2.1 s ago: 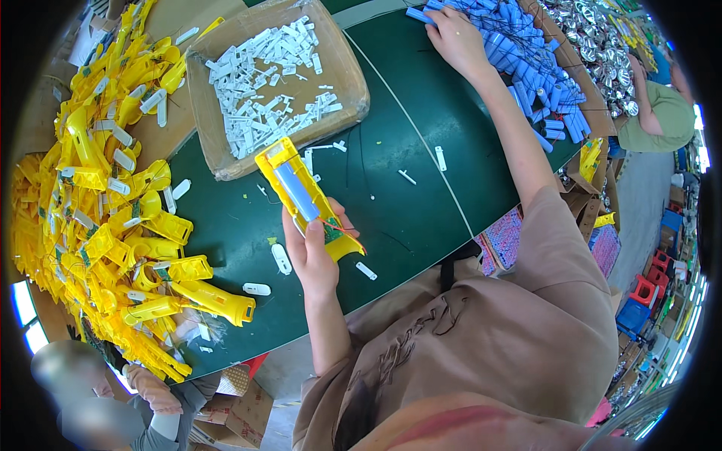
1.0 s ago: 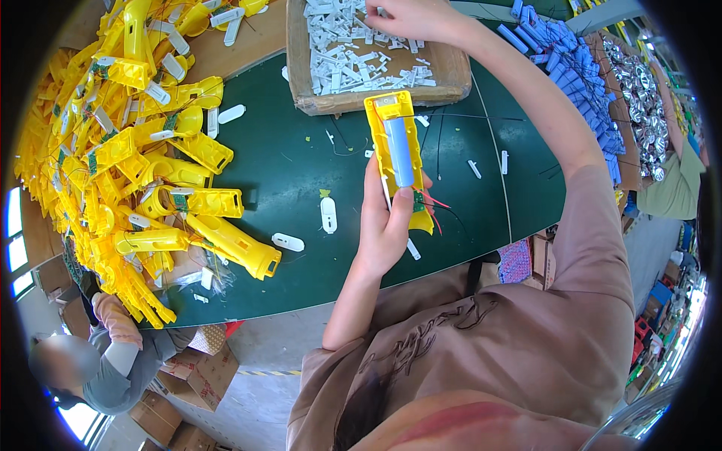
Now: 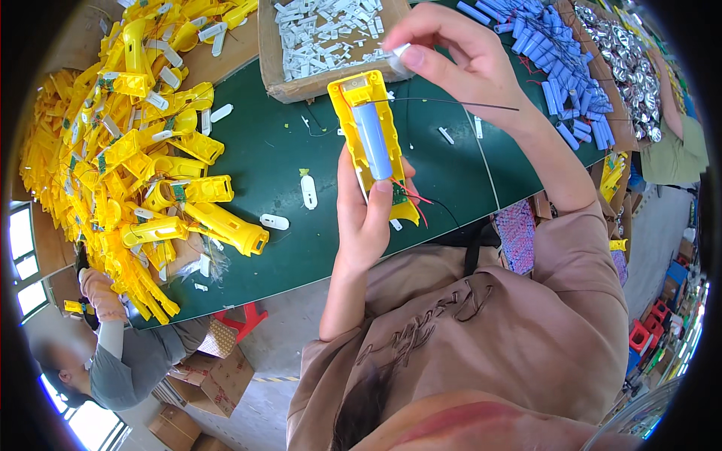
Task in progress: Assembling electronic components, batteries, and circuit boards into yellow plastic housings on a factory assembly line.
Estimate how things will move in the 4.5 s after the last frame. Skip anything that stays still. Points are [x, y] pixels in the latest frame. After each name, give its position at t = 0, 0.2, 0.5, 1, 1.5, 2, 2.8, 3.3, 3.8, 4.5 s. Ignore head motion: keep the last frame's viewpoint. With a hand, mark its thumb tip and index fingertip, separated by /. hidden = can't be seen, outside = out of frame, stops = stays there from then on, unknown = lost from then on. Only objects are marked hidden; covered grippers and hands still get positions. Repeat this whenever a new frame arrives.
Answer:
yellow plastic housing with circuit board: [373, 147] [383, 152] [390, 165] [412, 171] [405, 160] [399, 164] [461, 157] [538, 141] [615, 115] [651, 117]
blue cylindrical battery: [372, 141] [382, 147] [397, 169] [424, 181] [417, 162] [406, 155] [468, 135] [556, 125] [618, 102] hidden
small white plastic clip: [398, 56] [434, 79] [441, 120] [469, 102] [424, 93] [405, 96] [462, 79] [552, 80] [623, 80] hidden
left hand: [384, 179]/[369, 133] [394, 189]/[375, 136] [409, 209]/[383, 153] [416, 220]/[392, 166] [411, 208]/[385, 150] [406, 200]/[382, 141] [466, 173]/[466, 139] [548, 156]/[550, 136] [615, 132]/[609, 103] [540, 195]/[543, 191]
right hand: [403, 60]/[389, 52] [431, 68]/[417, 60] [459, 110]/[460, 91] [487, 117]/[477, 100] [449, 94]/[448, 82] [422, 101]/[426, 93] [465, 85]/[441, 74] [557, 86]/[539, 70] [615, 115]/[618, 108] [658, 109]/[656, 114]

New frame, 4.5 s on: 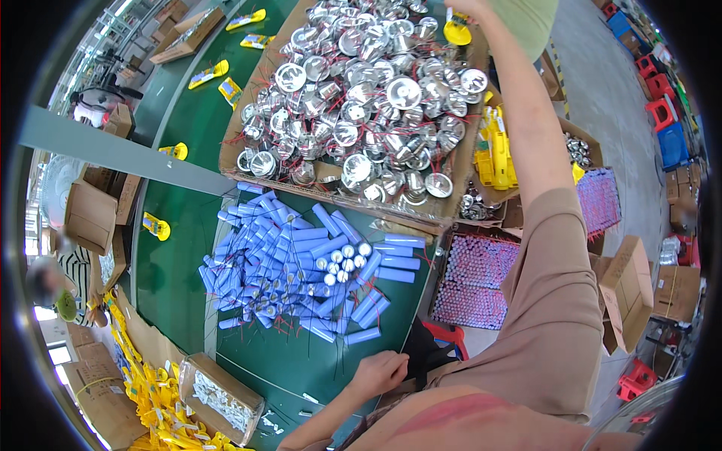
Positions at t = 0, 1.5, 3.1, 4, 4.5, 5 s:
yellow plastic housing with circuit board: hidden hidden outside [266, 431] stops
plain yellow plastic housing shell: hidden hidden outside [230, 423] [261, 446] [295, 420]
white oblong module with wires: hidden hidden outside [291, 432] stops
left hand: [404, 363]/[404, 357] [354, 411]/[355, 403] outside [264, 426]/[249, 425] outside/[251, 437] [287, 430]/[298, 414]
right hand: [449, 5]/[456, 12] [370, 373]/[364, 371] [242, 416]/[249, 413] [256, 428]/[238, 419] [273, 444]/[273, 438] [262, 299]/[261, 287]

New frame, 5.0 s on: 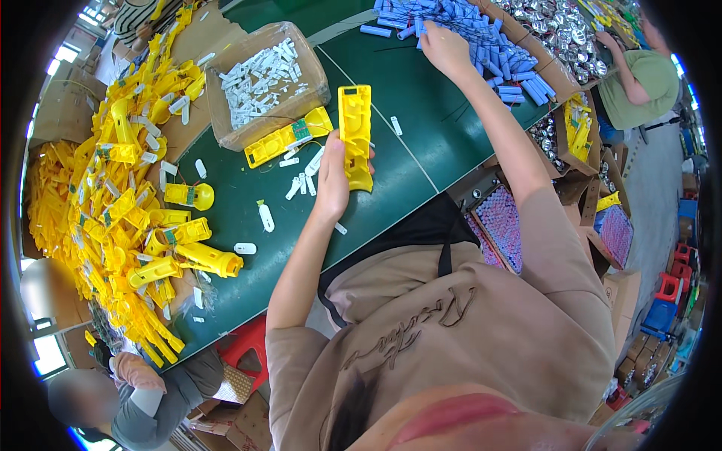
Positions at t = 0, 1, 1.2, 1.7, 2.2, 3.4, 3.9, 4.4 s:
plain yellow plastic housing shell: [355, 135] [335, 135] [339, 131] [333, 142] [330, 142] [333, 134] stops
blue cylindrical battery: [421, 28] [382, 84] [399, 92] [403, 107] [395, 100] [335, 121] [324, 120] [331, 118]
left hand: [337, 137]/[360, 136] [315, 137]/[343, 132] [315, 136]/[343, 132] [312, 141]/[339, 139] [308, 142]/[334, 137] [314, 135]/[334, 126] [308, 139]/[326, 130] [312, 139]/[332, 131]
right hand: [424, 39]/[427, 36] [380, 76]/[378, 67] [393, 85]/[401, 77] [408, 111]/[401, 103] [391, 103]/[382, 87] [332, 110]/[329, 99] [317, 110]/[317, 96] [328, 106]/[328, 96]

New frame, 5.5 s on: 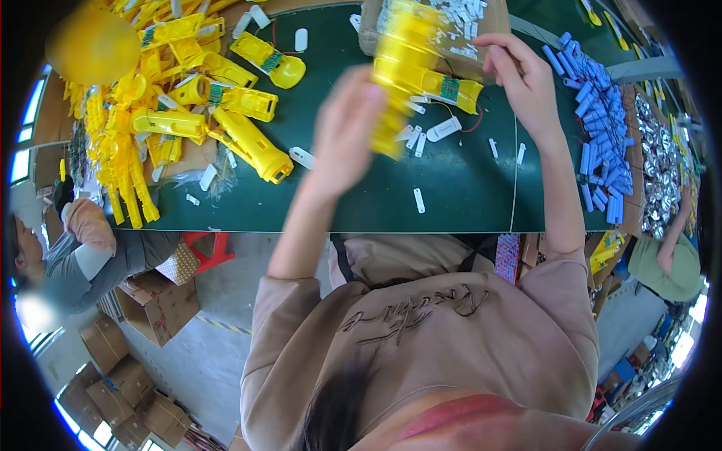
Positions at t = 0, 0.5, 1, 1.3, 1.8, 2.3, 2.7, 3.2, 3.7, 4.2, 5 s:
yellow plastic housing with circuit board: [440, 87] [404, 79] [412, 81] [446, 72] [392, 108] [390, 76] [360, 70] [443, 141] [449, 166] [479, 217] [474, 194]
plain yellow plastic housing shell: [400, 73] [83, 171] hidden hidden hidden hidden hidden hidden hidden hidden hidden
white oblong module with wires: [443, 130] [443, 130] [443, 130] [442, 128] [432, 171] [428, 189] [479, 174] [488, 145] [479, 157] [501, 182] [490, 149]
left hand: [373, 78]/[384, 70] [102, 170]/[96, 175] [111, 180]/[103, 175] [126, 153]/[118, 141] [415, 151]/[412, 78] [425, 111]/[410, 57] [349, 80]/[372, 71] [429, 150]/[438, 150] [441, 182]/[442, 171] [455, 204]/[462, 212] [454, 186]/[462, 178]
right hand: [488, 57]/[473, 52] [445, 102]/[444, 79] [453, 110]/[446, 69] [462, 118]/[477, 69] [472, 167]/[502, 104] [436, 175]/[418, 143] [472, 182]/[462, 159] [501, 173]/[481, 189] [500, 164]/[490, 189] [525, 189]/[494, 181] [484, 197]/[496, 154]

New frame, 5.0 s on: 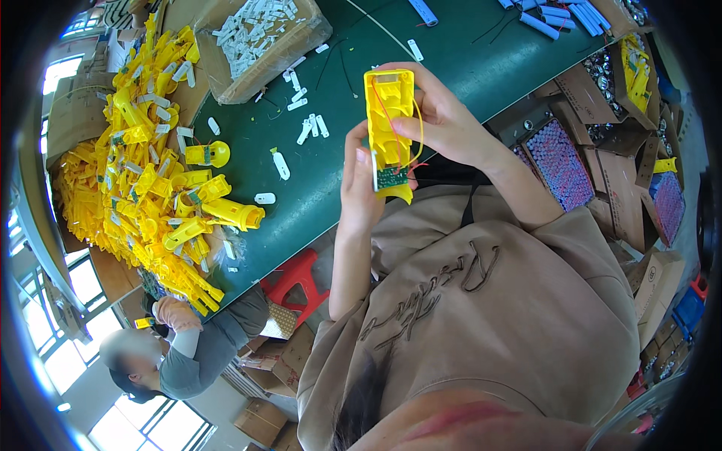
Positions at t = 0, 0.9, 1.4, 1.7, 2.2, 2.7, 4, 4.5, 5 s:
yellow plastic housing with circuit board: [390, 133] [353, 118] [325, 101] [318, 81] [327, 63] [334, 66] [331, 73] [231, 118] [268, 113]
blue cylindrical battery: [423, 10] [423, 10] [423, 10] [423, 10] [423, 10] [412, 6] [323, 61] [227, 113] [269, 106]
left hand: [352, 145]/[381, 126] [341, 141]/[338, 106] [311, 117]/[319, 92] [310, 100]/[311, 75] [342, 78]/[315, 57] [349, 85]/[325, 58] [346, 86]/[323, 62] [240, 132]/[226, 114] [275, 128]/[260, 107]
right hand: [391, 130]/[374, 81] [374, 119]/[384, 115] [349, 113]/[357, 110] [350, 100]/[356, 94] [387, 80]/[372, 69] [403, 2]/outside [319, 54]/[300, 28] outside [269, 6]/[270, 3]

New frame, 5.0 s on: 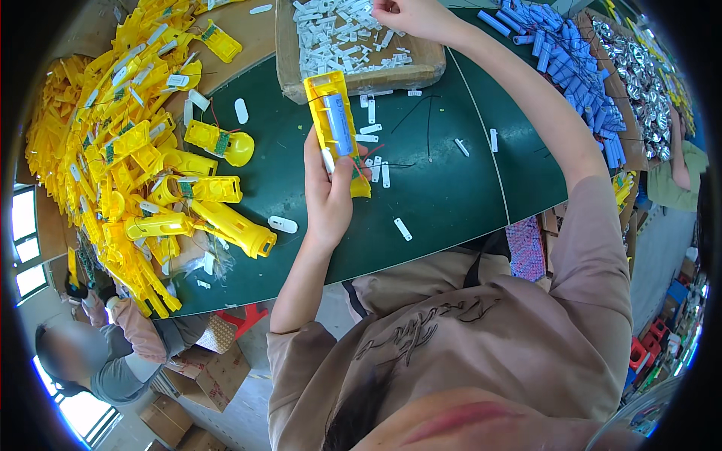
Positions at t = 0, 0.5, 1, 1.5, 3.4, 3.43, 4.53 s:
yellow plastic housing with circuit board: [337, 132] [357, 139] [357, 141] [365, 143] outside outside outside
blue cylindrical battery: [338, 124] [344, 120] [351, 119] [372, 135] hidden hidden hidden
small white plastic clip: hidden [446, 63] [426, 105] [382, 92] hidden hidden hidden
yellow plastic housing with circuit board: [219, 142] [219, 142] [219, 142] [219, 142] [214, 139] [214, 139] [374, 112]
left hand: [342, 154]/[327, 120] [352, 153]/[335, 118] [354, 152]/[342, 118] [368, 166]/[349, 124] [241, 136]/[207, 133] [240, 132]/[204, 131] [378, 187]/[316, 127]
right hand: [377, 14]/[377, 11] [440, 59]/[399, 42] [422, 92]/[405, 96] [403, 91]/[388, 89] outside outside [369, 79]/[348, 71]

